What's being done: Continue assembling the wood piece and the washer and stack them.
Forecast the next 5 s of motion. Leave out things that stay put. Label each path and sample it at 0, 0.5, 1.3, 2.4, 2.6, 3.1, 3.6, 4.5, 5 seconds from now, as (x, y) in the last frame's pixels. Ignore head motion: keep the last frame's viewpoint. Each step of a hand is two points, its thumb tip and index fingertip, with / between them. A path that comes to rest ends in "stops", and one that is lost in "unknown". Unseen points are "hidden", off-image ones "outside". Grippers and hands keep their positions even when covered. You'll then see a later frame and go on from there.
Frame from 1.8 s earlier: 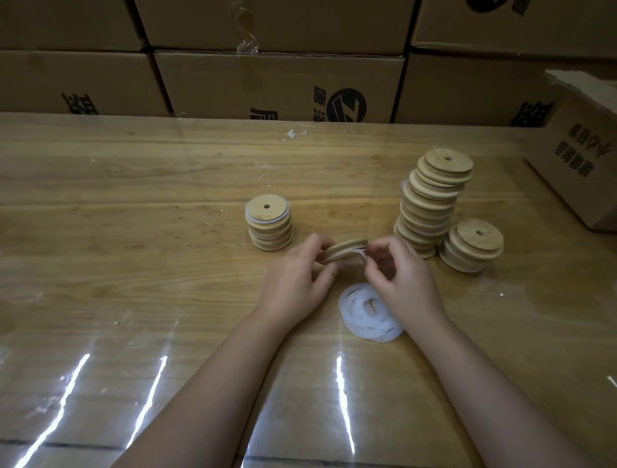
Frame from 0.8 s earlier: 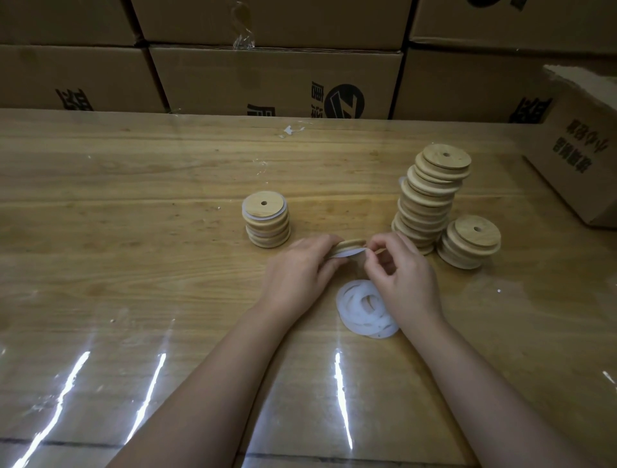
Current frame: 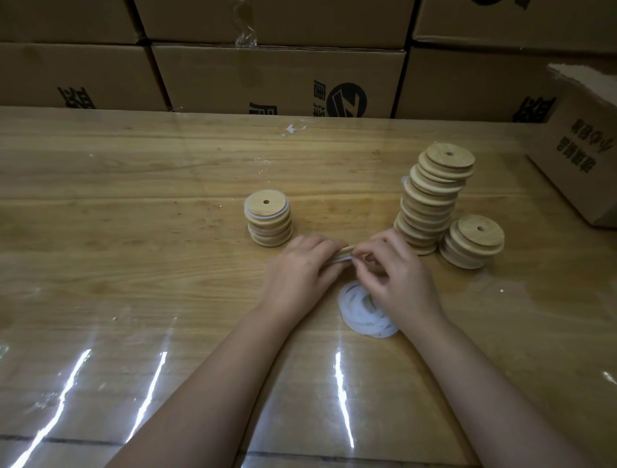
round wooden lid with a hole: (342, 253) (343, 250) (344, 252) (341, 245) (338, 242) (342, 245) (343, 247) (344, 244) (311, 205)
translucent white ring washer: (343, 257) (345, 253) (346, 253) (341, 247) (339, 244) (343, 247) (344, 251) (344, 246) (311, 206)
left hand: (346, 261)/(344, 244) (347, 259)/(339, 244) (347, 257)/(345, 245) (336, 247)/(336, 236) (331, 243)/(331, 233) (336, 253)/(335, 236) (329, 256)/(338, 239) (337, 253)/(335, 231) (296, 213)/(284, 196)
right hand: (356, 258)/(356, 252) (365, 250)/(365, 249) (368, 254)/(366, 252) (365, 252)/(366, 256) (364, 256)/(363, 258) (368, 253)/(366, 251) (366, 252)/(364, 251) (369, 250)/(368, 250) (375, 243)/(372, 239)

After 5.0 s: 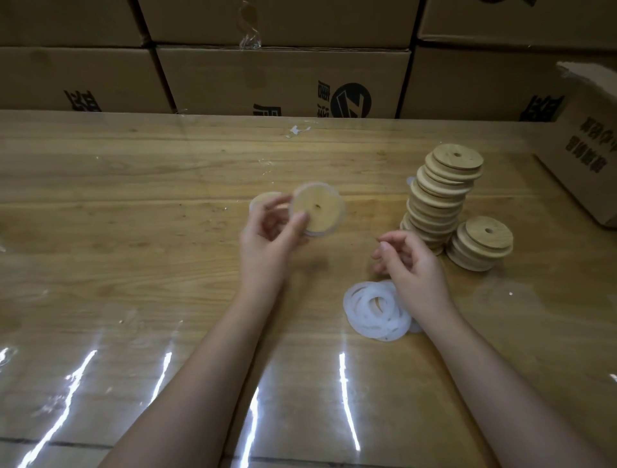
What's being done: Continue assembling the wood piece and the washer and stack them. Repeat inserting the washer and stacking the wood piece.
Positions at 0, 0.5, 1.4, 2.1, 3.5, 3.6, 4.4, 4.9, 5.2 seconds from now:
round wooden lid with a hole: (316, 207) (262, 200) (270, 196) stops
translucent white ring washer: (316, 208) (262, 202) (270, 198) stops
round wooden lid with a hole: (488, 234) (488, 234) (488, 234) (488, 234) (434, 226) (399, 236) (331, 224) (327, 223) (341, 236)
left hand: (301, 215)/(290, 199) (252, 201)/(242, 198) (286, 221)/(273, 203) (394, 322)/(389, 262) (350, 255)/(361, 248) (344, 244)/(356, 241) (324, 237)/(312, 222) (319, 231)/(309, 217) (330, 239)/(327, 222)
right hand: (381, 246)/(378, 241) (380, 247)/(375, 245) (379, 248)/(373, 248) (397, 236)/(391, 235) (416, 236)/(434, 206) (382, 249)/(391, 220) (357, 279)/(356, 264) (364, 274)/(361, 274) (367, 273)/(364, 276)

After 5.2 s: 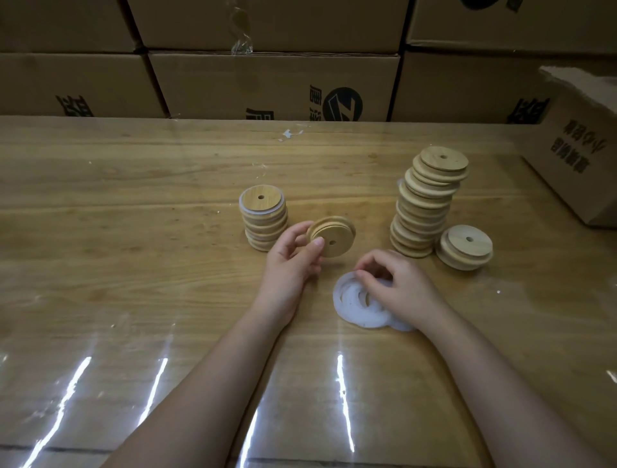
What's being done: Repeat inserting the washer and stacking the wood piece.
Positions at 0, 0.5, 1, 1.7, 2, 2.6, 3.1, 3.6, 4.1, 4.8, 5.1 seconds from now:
round wooden lid with a hole: (332, 237) (343, 252) (336, 245) (350, 249) (353, 250) (356, 254) (353, 254) (353, 259) (354, 257) stops
translucent white ring washer: (356, 291) (357, 281) (359, 278) (354, 266) (357, 257) stops
left hand: (321, 240)/(318, 224) (338, 257)/(343, 231) (325, 248)/(328, 230) (331, 254)/(345, 244) (335, 257)/(353, 247) (339, 254)/(340, 252) (337, 251)/(337, 250) stops
right hand: (358, 274)/(355, 276) (362, 264)/(360, 266) (365, 258)/(362, 260) (372, 250)/(369, 252) (376, 246)/(373, 246) (372, 249)/(370, 248) (373, 248)/(370, 248) (371, 246)/(372, 246) (373, 245)/(375, 244) (377, 245)/(378, 245) (378, 244)/(378, 245)

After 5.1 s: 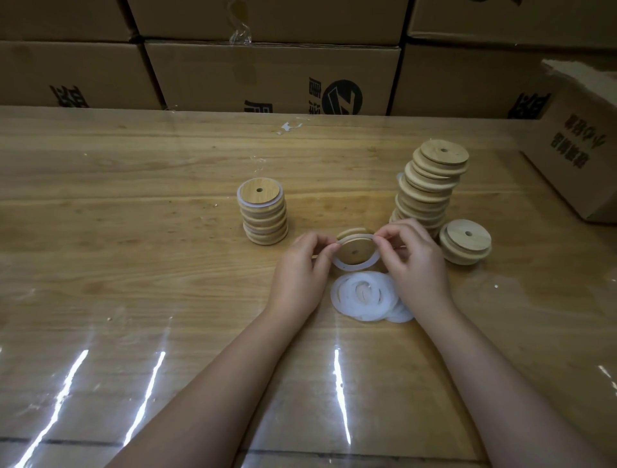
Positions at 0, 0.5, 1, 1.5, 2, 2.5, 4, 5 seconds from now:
left hand: (334, 244)/(335, 244) (334, 244)/(336, 246) (333, 243)/(333, 245) (328, 241)/(329, 243) (348, 255)/(347, 231) (344, 251)/(341, 233) (340, 248)/(339, 228) (342, 257)/(348, 234)
right hand: (377, 238)/(377, 239) (378, 241)/(376, 243) (374, 245)/(371, 245) (371, 247)/(369, 249) (368, 249)/(365, 246) (367, 245)/(364, 243) (373, 246)/(372, 242) (365, 252)/(366, 247)

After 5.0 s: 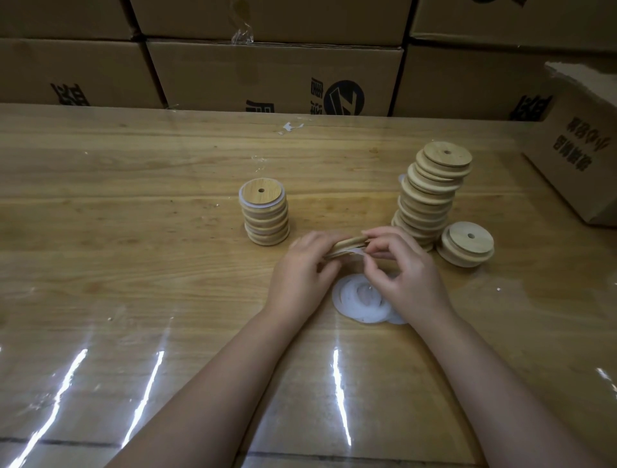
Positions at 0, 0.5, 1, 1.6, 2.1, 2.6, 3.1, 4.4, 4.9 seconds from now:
translucent white ring washer: (350, 251) (351, 250) (350, 248) (350, 248) (352, 247) (351, 247) (350, 249) (346, 246) (339, 243)
left hand: (344, 258)/(350, 235) (352, 254)/(351, 235) (348, 254)/(350, 234) (347, 251)/(350, 230) (337, 257)/(347, 233) (339, 254)/(346, 234) (330, 260)/(345, 233) (347, 253)/(345, 234) (332, 238)/(327, 221)
right hand: (367, 254)/(368, 249) (370, 252)/(373, 248) (373, 250)/(374, 246) (371, 252)/(368, 245) (375, 249)/(374, 244) (376, 249)/(374, 243) (368, 251)/(370, 247) (373, 251)/(370, 244) (359, 264)/(358, 234)

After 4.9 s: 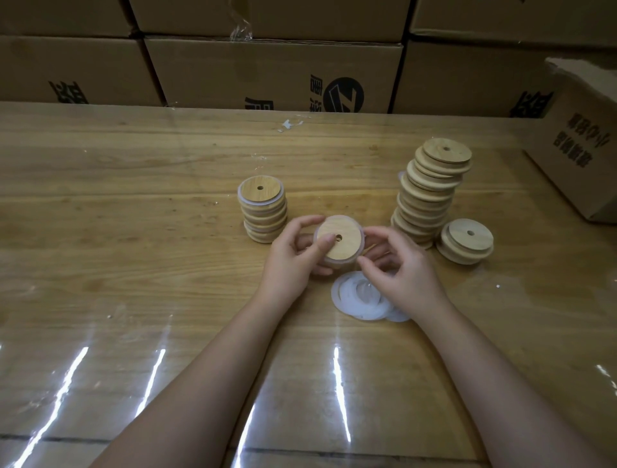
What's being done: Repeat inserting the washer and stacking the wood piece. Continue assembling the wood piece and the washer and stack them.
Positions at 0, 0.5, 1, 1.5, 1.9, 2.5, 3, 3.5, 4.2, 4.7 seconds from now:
round wooden lid with a hole: (338, 238) (342, 236) (339, 242) (338, 236) (278, 178) (256, 184) (265, 183) (258, 181) stops
translucent white ring washer: (338, 240) (342, 238) (339, 244) (338, 237) (278, 180) (256, 186) (265, 185) (258, 183) stops
left hand: (331, 236)/(326, 218) (350, 255)/(333, 217) (346, 255)/(334, 233) (341, 242)/(332, 223) (287, 199)/(265, 171) (272, 204)/(231, 178) (273, 208)/(247, 174) (261, 204)/(253, 180) (377, 292)/(381, 270) (387, 309)/(383, 267)
right hand: (358, 261)/(358, 232) (359, 251)/(364, 233) (357, 253)/(364, 241) (357, 255)/(358, 231) (362, 254)/(360, 228) (362, 253)/(357, 235) (362, 254)/(357, 237) (362, 254)/(356, 239) (380, 245)/(363, 238) (463, 237)/(459, 225)

